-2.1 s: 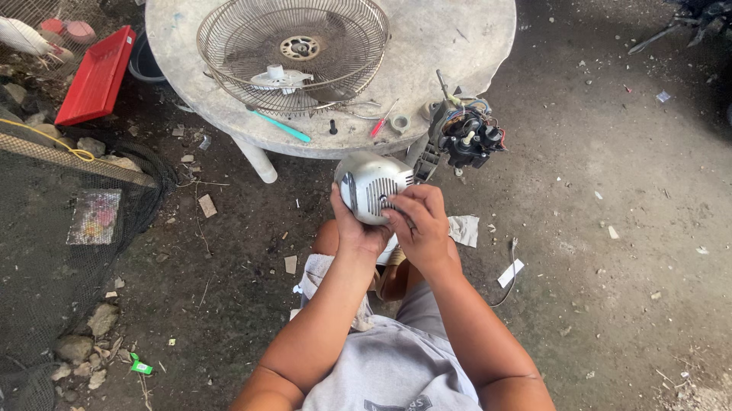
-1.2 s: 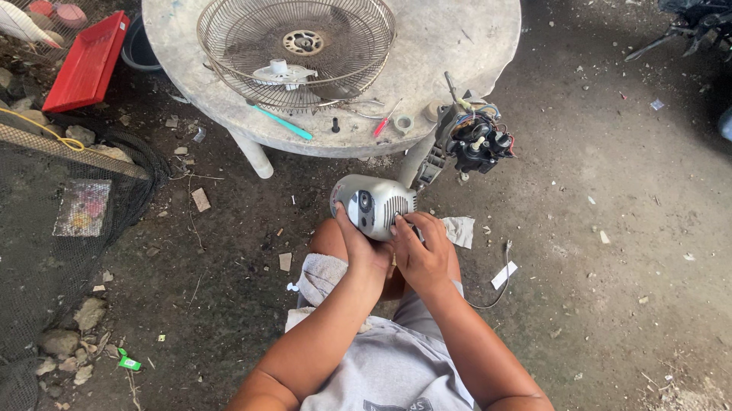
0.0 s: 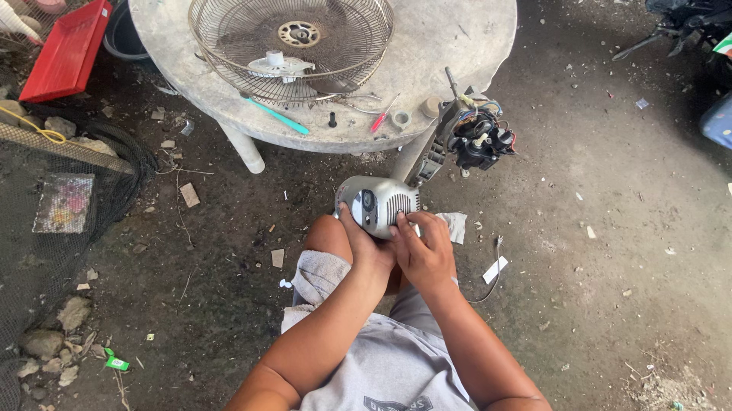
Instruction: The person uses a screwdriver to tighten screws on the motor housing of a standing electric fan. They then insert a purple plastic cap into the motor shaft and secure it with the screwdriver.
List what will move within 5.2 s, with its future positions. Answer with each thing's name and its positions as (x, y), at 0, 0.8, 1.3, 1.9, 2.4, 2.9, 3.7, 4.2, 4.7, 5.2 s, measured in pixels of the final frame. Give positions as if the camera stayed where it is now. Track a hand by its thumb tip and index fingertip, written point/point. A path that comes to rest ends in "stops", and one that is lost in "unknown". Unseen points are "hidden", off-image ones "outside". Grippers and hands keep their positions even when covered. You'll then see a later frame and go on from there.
silver motor housing cover: (376, 205) (381, 199) (377, 198) (326, 184) (326, 181) (282, 185) (289, 184) (326, 179) (365, 184) (369, 191)
small metal screw: hidden hidden hidden hidden hidden hidden (358, 119) (398, 177) (400, 201) (390, 205)
left hand: (339, 207)/(374, 194) (340, 202)/(377, 188) (337, 199)/(378, 187) (286, 195)/(319, 170) (350, 218)/(271, 181) (267, 203)/(232, 188) (274, 200)/(244, 189) (287, 185)/(316, 161) (323, 185)/(359, 167) (328, 193)/(371, 176)
right hand: (392, 230)/(398, 216) (397, 231)/(413, 207) (388, 235)/(405, 207) (387, 163)/(382, 152) (389, 179)/(360, 173) (363, 155)/(361, 148) (359, 133)/(357, 127) (404, 175)/(400, 171) (406, 207)/(404, 199) (396, 213)/(394, 202)

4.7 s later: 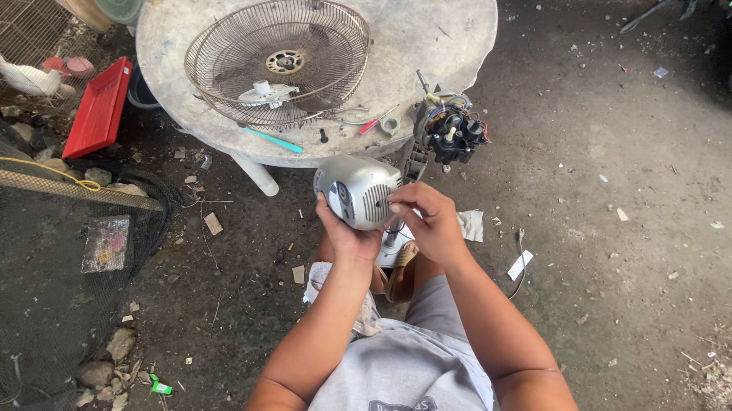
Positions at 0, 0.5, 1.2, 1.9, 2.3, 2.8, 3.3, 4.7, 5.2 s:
silver motor housing cover: (358, 191) (362, 197) (364, 201) (367, 202) (366, 191) (386, 221) (360, 220) (326, 205) (376, 190)
red-handled screwdriver: (375, 120) (375, 120) (375, 120) (375, 120) (375, 120) (375, 120) (375, 120) (386, 166) (433, 229)
left hand: (316, 197)/(351, 175) (322, 204)/(362, 182) (324, 209)/(361, 188) (329, 216)/(370, 194) (357, 222)/(371, 210) (372, 255)/(376, 229) (312, 237)/(350, 214) (282, 207)/(310, 185) (331, 188)/(366, 168)
right hand: (395, 209)/(392, 201) (384, 215)/(380, 205) (383, 231)/(380, 209) (371, 236)/(377, 208) (369, 253)/(375, 233) (376, 272)/(420, 207) (359, 265)/(379, 226) (399, 194)/(405, 186) (449, 261)/(451, 239)

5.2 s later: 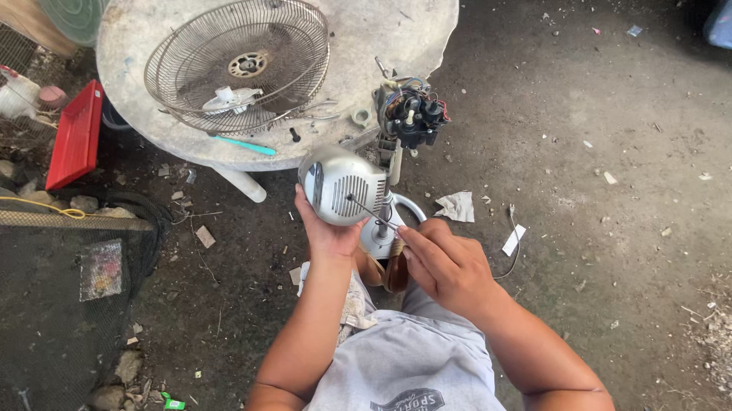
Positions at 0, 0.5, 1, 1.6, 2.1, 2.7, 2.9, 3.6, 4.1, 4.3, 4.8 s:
silver motor housing cover: (342, 186) (352, 182) (397, 189) (415, 182) (423, 147) (423, 146) (428, 147) (419, 125) (404, 122) (403, 120) (407, 113)
red-handled screwdriver: (382, 219) (412, 217) (459, 249) (457, 253) (454, 219) (457, 213) (464, 214) (459, 176) (433, 165) (434, 165) (452, 144)
left hand: (295, 189)/(330, 165) (307, 183)/(332, 162) (369, 192)/(348, 169) (396, 171)/(374, 144) (399, 119)/(385, 94) (388, 113)/(383, 103) (394, 121)/(381, 94) (407, 199)/(389, 109) (402, 179)/(401, 123) (403, 176)/(397, 124) (408, 166)/(410, 102)
right hand: (409, 249)/(405, 226) (426, 244)/(422, 219) (450, 254)/(452, 245) (454, 268)/(456, 246) (448, 240)/(452, 219) (453, 237)/(457, 216) (459, 238)/(463, 216) (454, 202)/(458, 180) (431, 189)/(432, 169) (434, 188)/(437, 164) (449, 166)/(451, 152)

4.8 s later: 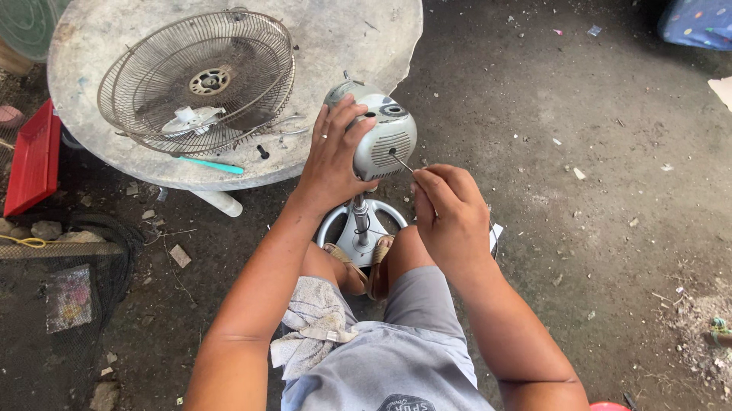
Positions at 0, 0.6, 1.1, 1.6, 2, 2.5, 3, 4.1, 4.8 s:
silver motor housing cover: (373, 131) (366, 135) (373, 133) (368, 132) (362, 133) (376, 152) (454, 198) (399, 168) (379, 146)
red-handled screwdriver: (409, 170) (447, 198) (473, 197) (406, 164) (399, 166) (417, 193) (498, 245) (433, 221) (411, 195)
standing fan (motor, pole and base): (359, 203) (359, 203) (359, 203) (359, 203) (331, 190) (339, 187) (354, 176) (353, 183) (351, 187)
left hand: (379, 182)/(374, 122) (372, 187)/(362, 133) (370, 187)/(355, 121) (357, 191)/(334, 138) (368, 188)/(359, 151) (367, 185)/(358, 156) (345, 163)/(318, 109) (342, 142)/(331, 119) (335, 133)/(333, 111)
right hand: (415, 185)/(416, 171) (440, 200)/(460, 195) (470, 174)/(477, 187) (362, 178)/(413, 102) (356, 174)/(401, 116) (374, 198)/(420, 139) (447, 244)/(503, 190) (390, 220)/(445, 174) (368, 195)/(422, 143)

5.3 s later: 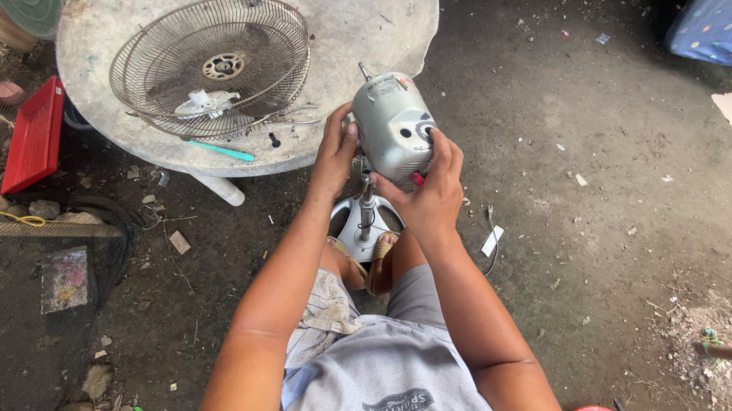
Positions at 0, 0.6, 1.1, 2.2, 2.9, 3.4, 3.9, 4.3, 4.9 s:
silver motor housing cover: (396, 129) (395, 129) (397, 132) (399, 127) (387, 132) (393, 185) (403, 235) (413, 259) (406, 262)
red-handled screwdriver: (419, 179) (423, 178) (426, 182) (431, 172) (414, 181) (421, 239) (435, 293) (444, 318) (439, 327)
standing fan (motor, pole and base): (367, 180) (368, 182) (369, 183) (369, 181) (365, 199) (368, 239) (383, 190) (387, 200) (380, 195)
left hand: (354, 125)/(354, 106) (356, 123)/(353, 99) (356, 120)/(354, 100) (347, 117)/(347, 101) (337, 148)/(355, 141) (341, 183)/(373, 175) (344, 213)/(382, 200) (347, 225)/(369, 205) (341, 227)/(375, 218)
right hand: (376, 178)/(438, 130) (376, 180)/(446, 125) (376, 183)/(448, 129) (382, 175)/(450, 122) (364, 186)/(435, 130) (373, 239)/(440, 191) (383, 289)/(457, 245) (390, 313)/(469, 271) (384, 322)/(463, 276)

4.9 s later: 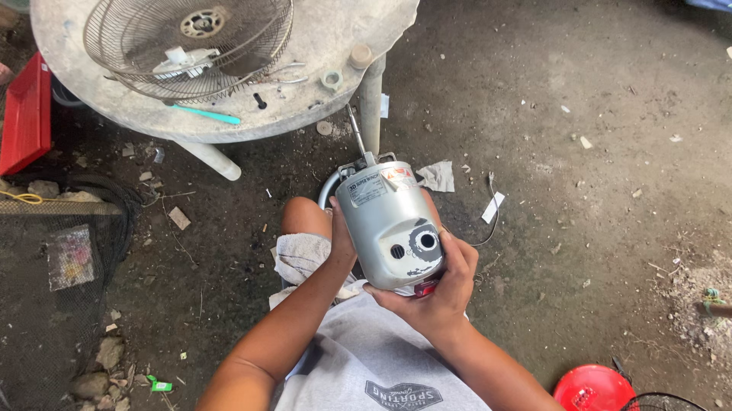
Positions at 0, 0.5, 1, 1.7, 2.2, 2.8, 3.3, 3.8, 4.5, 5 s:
silver motor housing cover: (390, 225) (390, 201) (378, 191) (375, 184) (376, 153) (365, 101) (363, 86) (371, 87) (376, 84) (372, 80)
red-handled screwdriver: (424, 289) (425, 262) (411, 252) (408, 242) (406, 214) (398, 154) (393, 135) (410, 143) (417, 179) (426, 166)
standing fan (motor, pole and base): (372, 166) (372, 148) (366, 137) (364, 133) (359, 220) (357, 184) (354, 158) stops
left hand: (330, 198)/(367, 189) (331, 187)/(363, 176) (329, 187)/(366, 177) (331, 190)/(365, 179) (333, 165)/(368, 157) (335, 124)/(361, 122) (348, 70)/(360, 45) (383, 103)/(388, 63) (393, 111)/(394, 52) (383, 103)/(386, 47)
right hand: (370, 287)/(448, 236) (364, 264)/(442, 209) (358, 253)/(430, 197) (357, 246)/(422, 187) (357, 212)/(425, 159) (345, 162)/(415, 94) (344, 146)/(406, 76) (379, 140)/(421, 88) (422, 183)/(430, 178) (417, 172)/(427, 162)

